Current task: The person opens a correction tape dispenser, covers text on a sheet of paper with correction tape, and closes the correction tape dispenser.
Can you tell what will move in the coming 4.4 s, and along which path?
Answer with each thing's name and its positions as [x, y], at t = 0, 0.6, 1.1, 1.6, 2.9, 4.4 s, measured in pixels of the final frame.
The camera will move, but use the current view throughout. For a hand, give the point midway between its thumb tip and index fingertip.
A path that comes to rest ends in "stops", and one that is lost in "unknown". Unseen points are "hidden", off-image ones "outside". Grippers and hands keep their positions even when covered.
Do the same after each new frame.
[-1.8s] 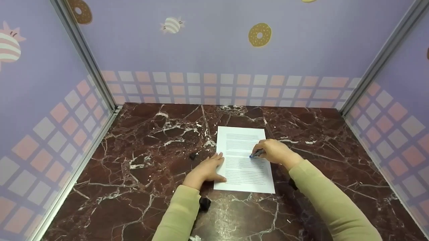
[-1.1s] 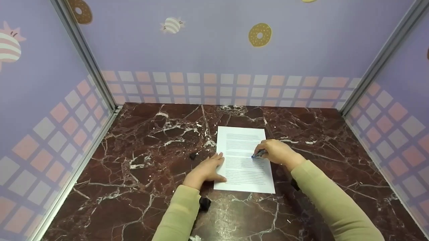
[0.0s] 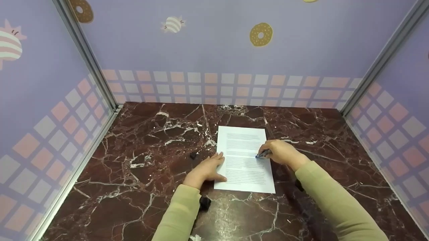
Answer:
blue correction tape dispenser: [264, 153] [265, 153] [267, 153] [268, 154] [272, 154] [280, 154]
right hand: [261, 153] [262, 153] [263, 153] [264, 153] [268, 153] [274, 152]

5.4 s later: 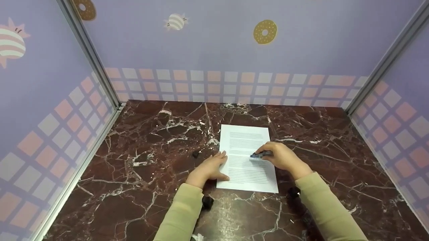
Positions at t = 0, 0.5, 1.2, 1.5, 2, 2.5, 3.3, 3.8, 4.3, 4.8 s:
blue correction tape dispenser: [263, 155] [250, 155] [239, 157] [238, 157] [238, 158] [238, 158] [238, 157] [239, 158] stops
right hand: [257, 153] [244, 155] [234, 156] [233, 156] [233, 157] [233, 157] [234, 157] [235, 157] [237, 157] [239, 157]

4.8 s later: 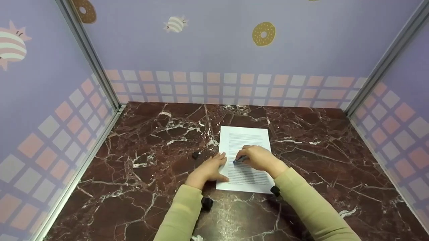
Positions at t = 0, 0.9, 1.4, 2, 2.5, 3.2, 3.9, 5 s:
blue correction tape dispenser: [242, 159] [244, 159] [245, 159] [247, 160] [248, 159] [250, 159] [252, 159] [254, 160]
right hand: [238, 158] [240, 159] [241, 158] [243, 159] [244, 159] [246, 159] [248, 159] [250, 159]

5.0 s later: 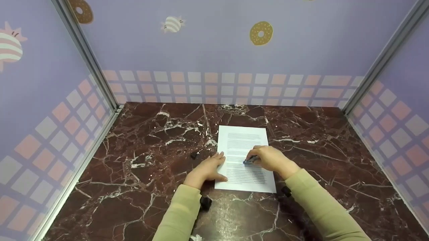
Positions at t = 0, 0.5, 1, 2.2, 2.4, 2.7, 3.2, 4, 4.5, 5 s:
blue correction tape dispenser: [253, 159] [254, 160] [256, 159] [259, 160] [260, 160] [260, 160] [262, 159] [265, 160] stops
right hand: [249, 159] [251, 159] [252, 159] [255, 159] [256, 159] [257, 159] [259, 159] [261, 159] stops

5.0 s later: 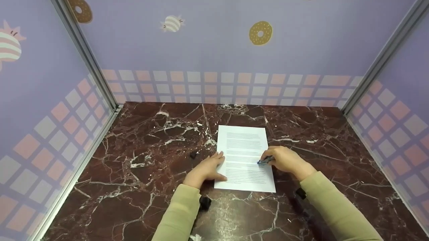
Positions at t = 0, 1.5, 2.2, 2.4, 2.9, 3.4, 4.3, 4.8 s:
blue correction tape dispenser: [267, 160] [271, 160] [273, 161] [273, 161] [274, 161] stops
right hand: [264, 159] [268, 160] [269, 160] stops

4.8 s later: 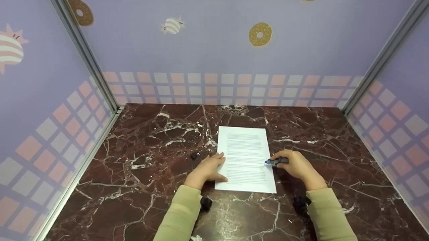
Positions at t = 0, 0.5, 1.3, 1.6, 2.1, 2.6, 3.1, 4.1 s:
blue correction tape dispenser: [278, 161] [274, 160] [260, 165] [258, 166] stops
small dark dispenser cap: [194, 156] [194, 156] [194, 156] [194, 156] [194, 156] [196, 156] [204, 154] [234, 160]
left hand: [224, 166] [224, 167] [214, 153] [200, 150] [195, 151] [197, 153] [206, 151] [238, 158]
right hand: [272, 160] [266, 158] [253, 161] [252, 161] [250, 163] [248, 163] [250, 160] [250, 159]

